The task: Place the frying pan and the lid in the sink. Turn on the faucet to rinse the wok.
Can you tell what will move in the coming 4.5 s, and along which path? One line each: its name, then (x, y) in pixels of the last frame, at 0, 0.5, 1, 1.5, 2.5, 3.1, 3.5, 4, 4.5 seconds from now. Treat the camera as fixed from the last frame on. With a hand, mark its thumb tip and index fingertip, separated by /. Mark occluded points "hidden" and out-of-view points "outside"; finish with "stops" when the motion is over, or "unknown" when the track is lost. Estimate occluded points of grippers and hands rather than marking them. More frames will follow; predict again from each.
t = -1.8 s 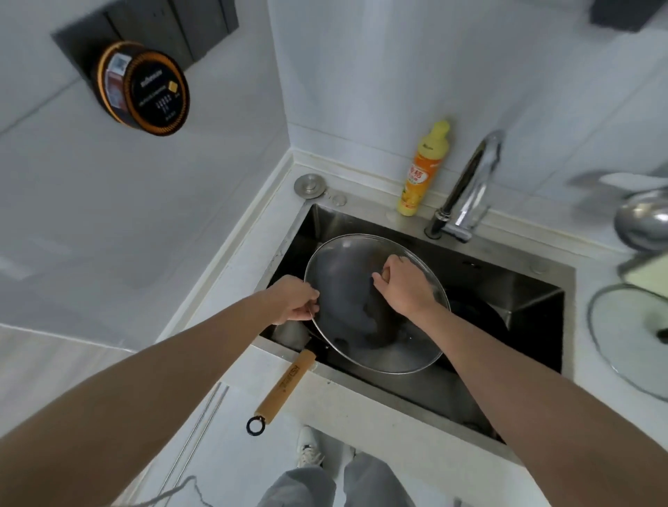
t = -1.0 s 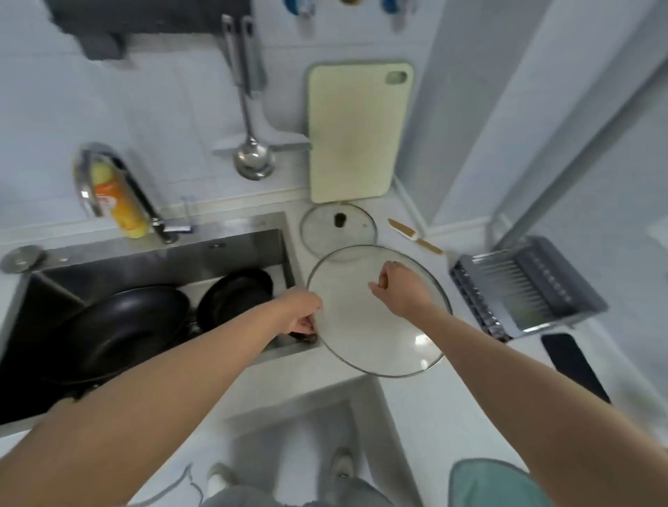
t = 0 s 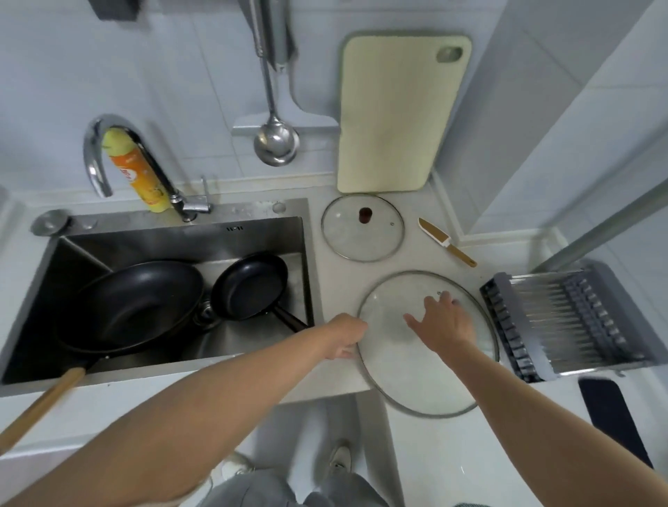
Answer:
large glass lid with wooden knob: (428, 343) (394, 311) stops
black wok with wooden handle: (130, 307) (130, 307) (137, 300) (154, 278) (155, 278) (152, 286) (145, 298) (147, 296) (137, 302)
left hand: (370, 331)/(369, 331) (123, 303)/(134, 305) (78, 369)/(75, 380) (151, 284)/(156, 284) (147, 277)/(151, 284) (144, 295)/(150, 301) (128, 336)/(132, 340) (110, 366)/(111, 364) (88, 382)/(92, 380)
right hand: (410, 312)/(429, 307) (184, 284)/(199, 271) (122, 312)/(134, 295) (181, 200)/(206, 193) (208, 193)/(209, 196) (187, 252)/(192, 263) (96, 332)/(109, 351) (95, 351)/(95, 356) (68, 365)/(79, 381)

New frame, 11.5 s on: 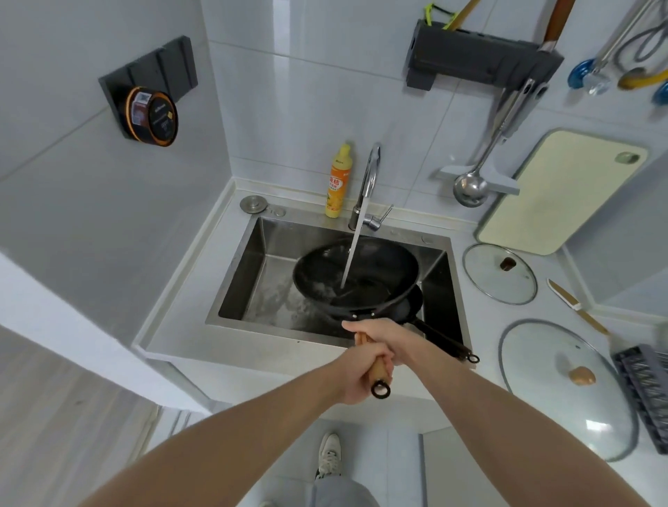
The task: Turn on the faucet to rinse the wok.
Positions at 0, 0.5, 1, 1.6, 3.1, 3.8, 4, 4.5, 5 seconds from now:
black wok with wooden handle: (356, 277) (339, 264) (323, 252) (351, 258) (336, 262) (345, 258) (333, 272) (342, 272) (348, 256)

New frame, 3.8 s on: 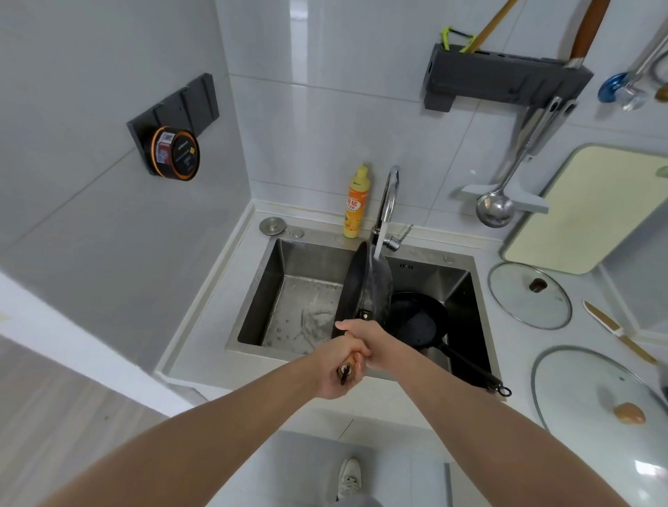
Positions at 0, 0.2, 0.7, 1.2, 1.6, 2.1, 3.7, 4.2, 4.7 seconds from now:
black wok with wooden handle: (364, 287) (352, 302) (361, 301) (366, 285) (366, 321) (324, 291) hidden outside outside
left hand: (371, 358)/(367, 354) (368, 368)/(368, 356) (370, 373)/(365, 369) (395, 404)/(394, 403) (404, 398)/(405, 393) (351, 367)/(352, 364) unknown
right hand: (339, 329)/(354, 335) (339, 333)/(344, 343) (337, 332)/(348, 345) (352, 353)/(361, 367) (355, 361)/(369, 371) (320, 344)/(335, 348) unknown

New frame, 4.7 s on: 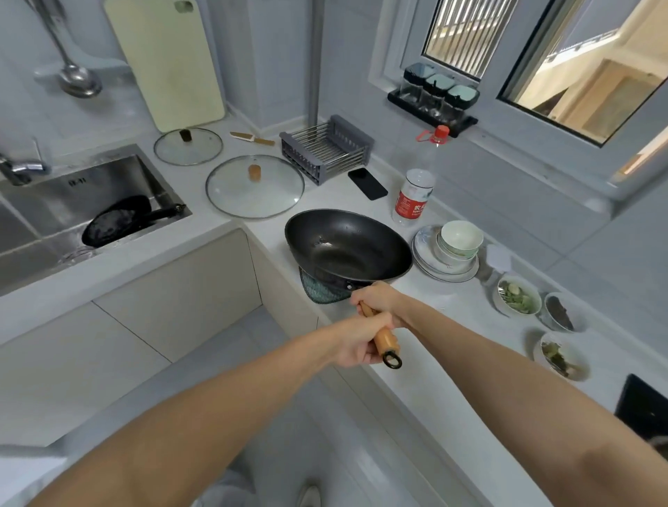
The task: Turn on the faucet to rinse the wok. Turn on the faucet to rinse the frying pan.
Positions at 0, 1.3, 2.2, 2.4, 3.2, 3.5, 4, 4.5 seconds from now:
black wok with wooden handle: (348, 249) (325, 215) hidden hidden hidden hidden hidden hidden
small black frying pan: (117, 221) (117, 221) (96, 197) (80, 205) outside outside (12, 230) outside
left hand: (391, 328)/(394, 330) (158, 214)/(167, 220) (106, 203)/(118, 209) (84, 184)/(103, 190) (28, 196)/(42, 196) (50, 182)/(66, 189) (62, 189)/(77, 194) (50, 187)/(60, 183)
right hand: (354, 304)/(357, 304) (174, 200)/(186, 202) (108, 199)/(107, 194) (85, 189)/(85, 193) (40, 197)/(31, 200) (60, 187)/(61, 188) (73, 192)/(76, 197) (63, 191)/(60, 190)

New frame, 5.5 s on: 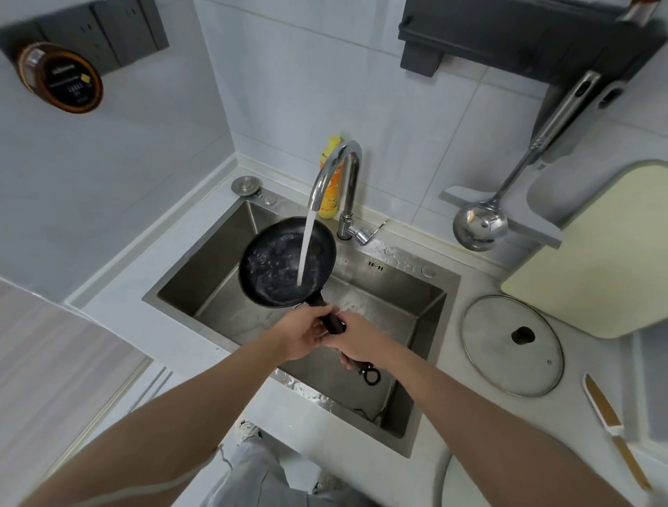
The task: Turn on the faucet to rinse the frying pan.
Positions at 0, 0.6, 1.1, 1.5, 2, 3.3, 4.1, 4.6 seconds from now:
small black frying pan: (287, 261) (277, 289) (292, 284) (299, 300) (286, 286) (294, 297) (293, 272) (289, 304)
left hand: (333, 311)/(340, 310) (335, 318)/(338, 327) (341, 312)/(339, 321) (360, 326)/(358, 338) (343, 321)/(342, 324) (348, 323)/(353, 331) (336, 319)/(337, 322) (339, 335)/(344, 340)
right hand: (323, 341)/(324, 331) (329, 344)/(335, 348) (331, 346)/(338, 349) (361, 360)/(361, 358) (342, 329)/(350, 341) (346, 345)/(348, 347) (326, 332)/(328, 342) (326, 347)/(336, 361)

